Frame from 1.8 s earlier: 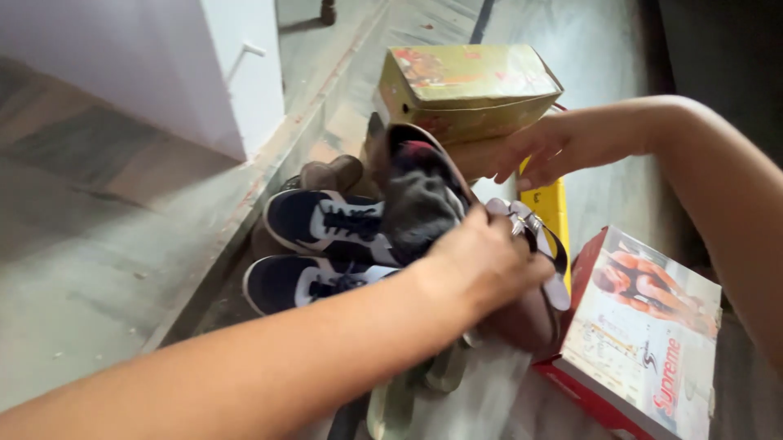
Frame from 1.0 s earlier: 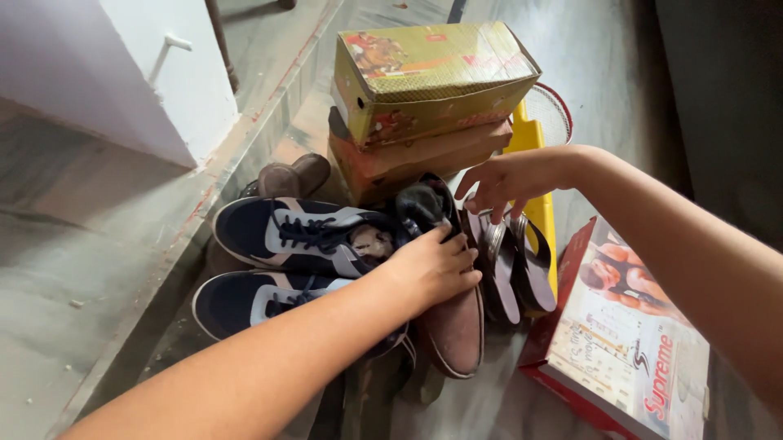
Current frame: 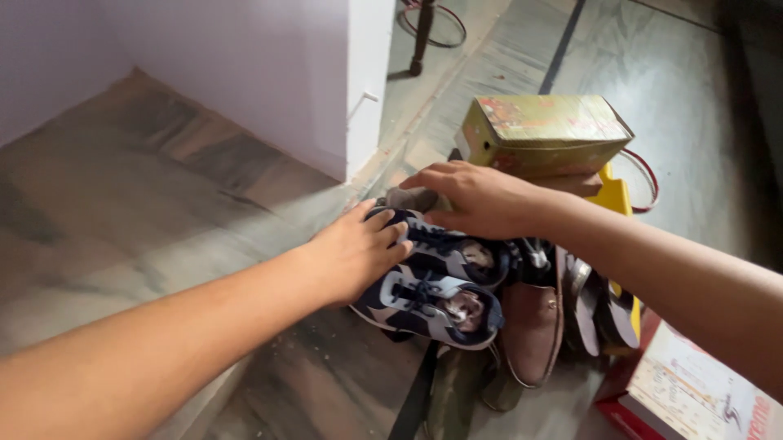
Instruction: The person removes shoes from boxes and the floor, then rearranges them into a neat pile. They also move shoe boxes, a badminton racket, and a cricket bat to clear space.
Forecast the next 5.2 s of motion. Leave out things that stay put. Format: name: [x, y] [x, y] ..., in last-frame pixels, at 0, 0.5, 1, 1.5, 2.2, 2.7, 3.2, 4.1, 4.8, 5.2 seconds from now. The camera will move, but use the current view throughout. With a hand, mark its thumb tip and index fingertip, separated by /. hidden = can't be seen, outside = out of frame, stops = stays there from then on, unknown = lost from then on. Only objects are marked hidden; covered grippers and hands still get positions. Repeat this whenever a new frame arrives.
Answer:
left hand: [373, 273]/[408, 243] [189, 323]/[236, 256] [41, 403]/[43, 324] outside outside unknown
right hand: [429, 221]/[406, 186] [310, 259]/[262, 213] [196, 325]/[113, 273] [89, 410]/outside [106, 432]/[25, 374] outside outside outside outside [42, 419]/outside

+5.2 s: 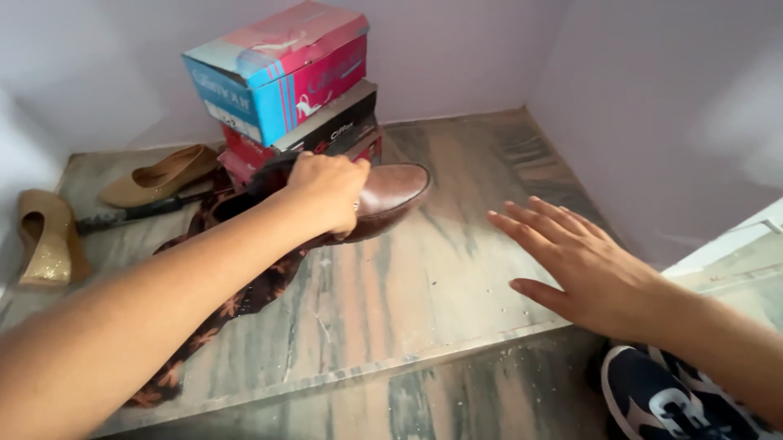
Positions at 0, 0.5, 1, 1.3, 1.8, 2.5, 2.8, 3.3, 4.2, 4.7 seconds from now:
brown loafer with red-striped sock: [328, 205] [459, 194] [713, 291] outside outside outside outside stops
left hand: [336, 229]/[349, 179] [453, 224]/[490, 182] [741, 322]/outside outside outside outside outside outside [551, 226]/[599, 178] [439, 225]/[453, 171]
right hand: [510, 285]/[490, 209] [638, 297]/[626, 215] outside outside outside outside outside outside [678, 261]/[696, 196] [560, 245]/[565, 180]

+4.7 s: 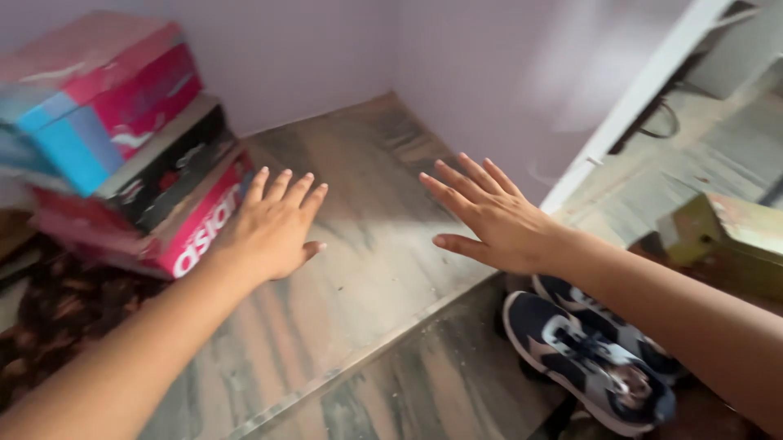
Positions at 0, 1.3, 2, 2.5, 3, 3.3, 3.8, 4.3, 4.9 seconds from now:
gold glitter wedge shoe: [15, 232] outside outside outside [215, 234] [375, 215] [511, 338] [472, 349] [460, 365]
left hand: [319, 245]/[319, 184] [2, 262]/outside outside [102, 244]/[110, 229] [305, 264]/[314, 248] [427, 291]/[428, 283] outside/[515, 429] [484, 420]/[477, 414] [433, 301]/[429, 295]
right hand: [437, 242]/[428, 174] [173, 328]/[142, 268] [210, 330]/[189, 270] [300, 313]/[278, 246] [476, 315]/[454, 245] [569, 291]/[550, 220] [606, 297]/[587, 233] [571, 312]/[550, 254] [536, 309]/[512, 249]

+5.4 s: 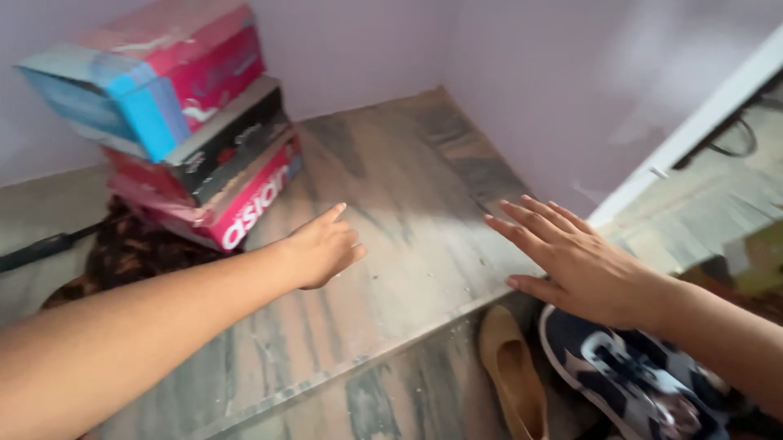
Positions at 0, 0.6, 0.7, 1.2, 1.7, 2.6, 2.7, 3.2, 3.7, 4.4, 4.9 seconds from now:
gold glitter wedge shoe: outside outside outside outside outside outside outside [441, 144] [590, 372] [529, 406] [529, 406]
left hand: [336, 262]/[349, 252] [200, 280]/[204, 254] [179, 281]/[179, 267] outside outside outside [9, 172]/outside [374, 212]/[382, 215] [502, 338]/[504, 341] [456, 323]/[453, 317] [247, 214]/[253, 198]
right hand: [508, 282]/[485, 213] [325, 287]/[297, 216] [297, 293]/[267, 225] [174, 317]/[134, 251] [196, 330]/[165, 264] [341, 278]/[313, 194] [382, 279]/[355, 192] [547, 278]/[536, 193] [622, 304]/[608, 248] [561, 333]/[541, 281] [483, 327]/[464, 276]

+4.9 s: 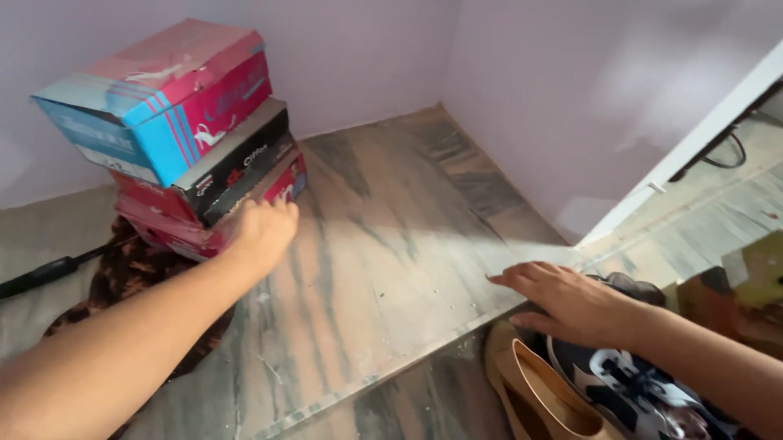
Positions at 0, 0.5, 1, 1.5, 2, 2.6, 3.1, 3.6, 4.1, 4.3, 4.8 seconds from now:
pink and blue Glimour shoe box: [159, 100] [159, 100] [178, 103] [182, 103] [197, 79] [458, 198] [576, 263] outside outside outside outside
left hand: [276, 225]/[281, 210] [208, 122]/[179, 45] [174, 143]/[87, 56] [170, 147]/[103, 75] [161, 82]/[138, 83] [420, 177]/[406, 138] [552, 302]/[565, 205] [775, 390]/outside outside outside outside
right hand: [511, 320]/[489, 274] [500, 319]/[478, 273] [512, 313]/[489, 266] [510, 298]/[490, 245] [510, 275]/[496, 216] [601, 181]/[548, 197] [712, 210]/[647, 240] outside outside outside outside

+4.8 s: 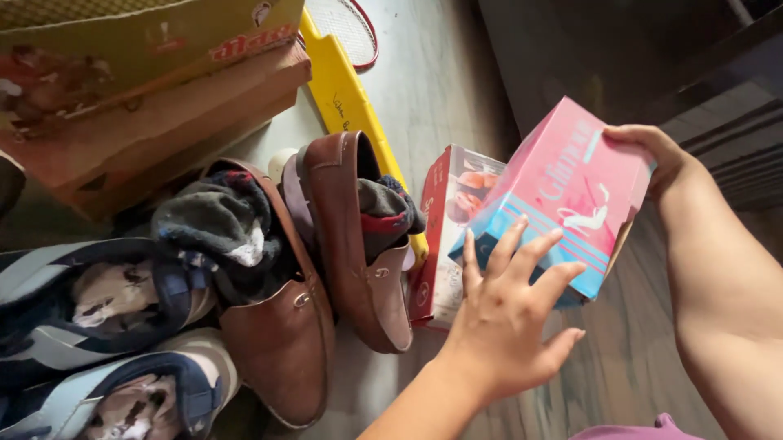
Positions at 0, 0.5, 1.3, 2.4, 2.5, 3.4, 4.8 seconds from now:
pink and blue Glimour shoe box: [563, 205] [537, 220] [539, 282] hidden hidden hidden hidden
left hand: [573, 339]/[577, 267] [522, 347]/[534, 276] outside/[77, 311] unknown
right hand: [610, 130]/[590, 144] [570, 140]/[566, 151] [385, 44]/outside unknown

